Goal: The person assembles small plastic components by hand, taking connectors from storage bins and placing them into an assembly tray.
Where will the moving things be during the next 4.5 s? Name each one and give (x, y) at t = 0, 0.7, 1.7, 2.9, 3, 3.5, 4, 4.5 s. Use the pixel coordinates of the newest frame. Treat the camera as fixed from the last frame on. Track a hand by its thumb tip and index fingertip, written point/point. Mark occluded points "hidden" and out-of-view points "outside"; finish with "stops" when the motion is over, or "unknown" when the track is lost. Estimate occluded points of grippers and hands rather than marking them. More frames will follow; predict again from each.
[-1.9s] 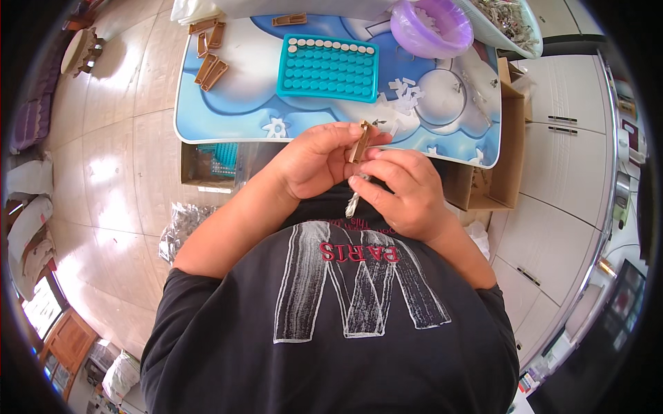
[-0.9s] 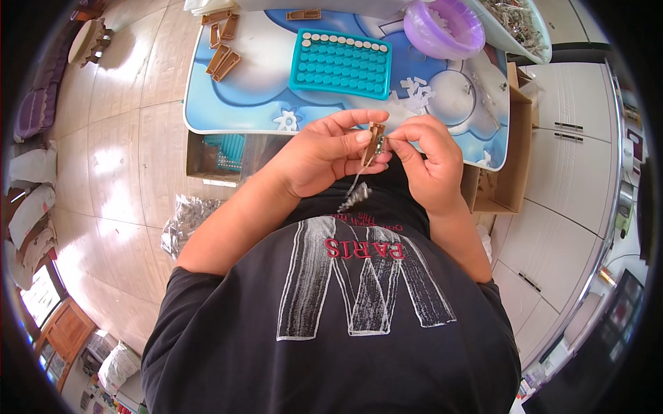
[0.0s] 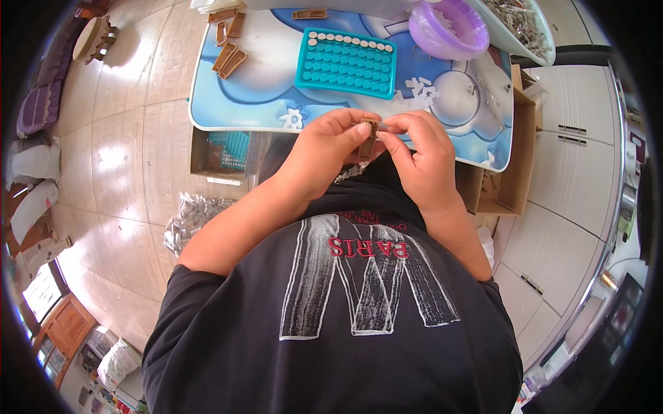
brown plastic casing half: (367, 141) (356, 116) (352, 125) (333, 106) stops
LED wire string with circuit board: (350, 172) (394, 154) (355, 161) (337, 140) stops
silver button battery: (388, 48) (388, 48) (388, 48) (331, 89) (332, 91) (333, 90) hidden hidden
silver button battery: (380, 47) (380, 47) (380, 47) (380, 47) (380, 47) (364, 66) (333, 88) hidden
silver button battery: (372, 45) (372, 45) (372, 45) (372, 45) (372, 45) (372, 45) (372, 45) (356, 65)
left hand: (369, 125)/(379, 122) (347, 101)/(355, 93) (346, 109)/(356, 99) (326, 88)/(338, 88) stops
right hand: (382, 136)/(395, 131) (373, 143)/(384, 126) (365, 135)/(366, 121) (347, 97)/(349, 89) (356, 88)/(357, 78) (370, 72)/(375, 69) (348, 88)/(348, 80) (361, 70)/(367, 65)

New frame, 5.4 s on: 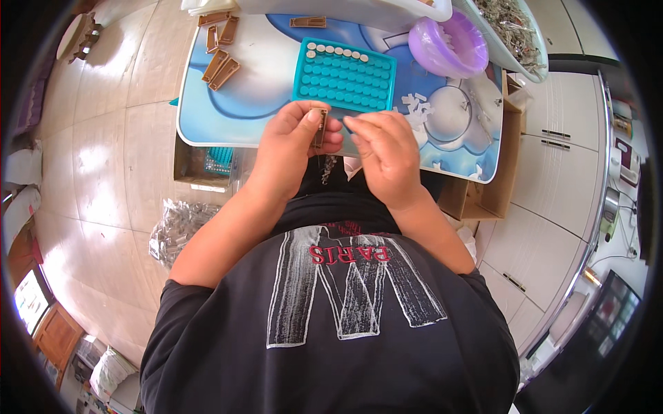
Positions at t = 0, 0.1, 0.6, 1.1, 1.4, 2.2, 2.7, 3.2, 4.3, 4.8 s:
brown plastic casing half: (319, 128) (316, 128) (328, 136) (323, 132) (309, 131) (310, 152) (318, 140) (344, 143) (366, 146) (377, 142)
LED wire string with circuit board: (328, 168) (327, 168) (338, 177) (332, 172) (321, 171) (308, 182) (322, 181) (346, 189) hidden (364, 174)
brown plastic casing cover: (224, 75) (224, 75) (224, 75) (224, 75) (224, 75) (224, 75) (300, 96) (356, 139) (370, 155) (377, 148)
left hand: (315, 109)/(328, 109) (315, 110)/(327, 110) (328, 117)/(342, 115) (317, 111)/(332, 109) (305, 113)/(321, 107) (302, 123)/(319, 120) (302, 120)/(323, 115) (334, 124)/(360, 124) (368, 163)/(363, 132) (362, 152)/(355, 143)
right hand: (358, 135)/(355, 119) (383, 131)/(381, 117) (469, 94)/(467, 90) (387, 81)/(387, 77) (392, 60)/(391, 56) (224, 87)/(240, 58) (295, 116)/(300, 78) (350, 165)/(368, 111) (383, 156)/(384, 128) (396, 145)/(387, 132)

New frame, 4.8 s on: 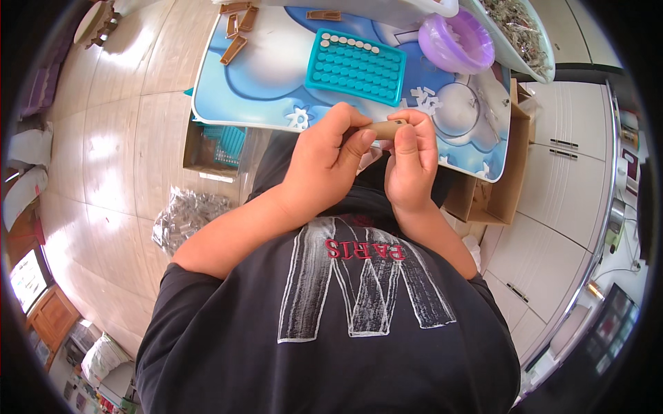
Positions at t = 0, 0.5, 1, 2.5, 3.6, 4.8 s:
brown plastic casing half: (384, 126) (360, 137) (355, 135) (360, 138) (367, 147) (368, 158)
LED wire string with circuit board: (371, 157) (340, 176) (343, 176) (352, 171) (357, 180) (344, 192)
brown plastic casing cover: (384, 130) (358, 134) (353, 133) (358, 136) (365, 145) (365, 156)
left hand: (370, 135)/(363, 126) (354, 120)/(368, 119) (346, 112)/(368, 115) (355, 115)/(372, 120) (363, 122)/(382, 135) (367, 129)/(375, 140)
right hand: (403, 130)/(395, 118) (426, 142)/(429, 128) (420, 162)/(428, 150) (384, 139)/(387, 131) (386, 140)/(390, 135) (382, 150)/(390, 147)

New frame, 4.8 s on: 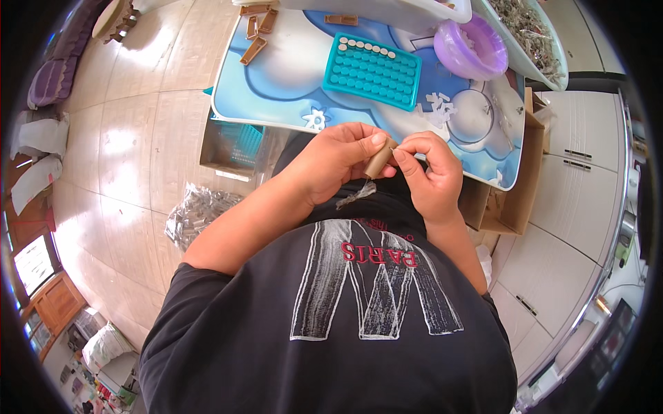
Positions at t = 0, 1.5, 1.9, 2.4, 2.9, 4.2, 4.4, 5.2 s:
brown plastic casing half: (341, 20) (345, 23) hidden hidden hidden hidden (359, 147) (391, 160)
LED wire string with circuit board: hidden hidden hidden (442, 169) (374, 167) (400, 170) (374, 191) (348, 212)
left hand: (381, 132)/(389, 143) (338, 25)/(342, 18) (314, 7)/outside (404, 121)/(407, 123) (398, 141)/(398, 150) (379, 151)/(389, 149) (371, 124)/(382, 120) (385, 139)/(405, 136)
right hand: (395, 153)/(403, 150) (527, 198)/(524, 197) (500, 135)/(503, 130) (478, 137)/(469, 140) (414, 151)/(413, 142) (412, 162)/(417, 161) (413, 158)/(416, 159) (408, 151)/(414, 150)

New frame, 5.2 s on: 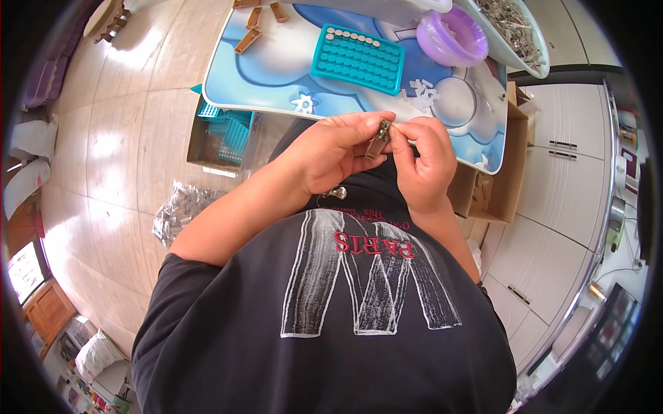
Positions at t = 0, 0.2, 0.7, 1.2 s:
brown plastic casing half: (378, 140) (375, 141) (369, 132) (376, 123)
LED wire string with circuit board: (337, 191) (335, 188) (336, 183) (353, 181)
left hand: (372, 119)/(391, 117) (374, 120)/(389, 119) (367, 112)/(378, 115) (370, 107)/(376, 101)
right hand: (394, 130)/(400, 129) (392, 132)/(400, 132) (380, 138)/(385, 133) (358, 144)/(387, 124)

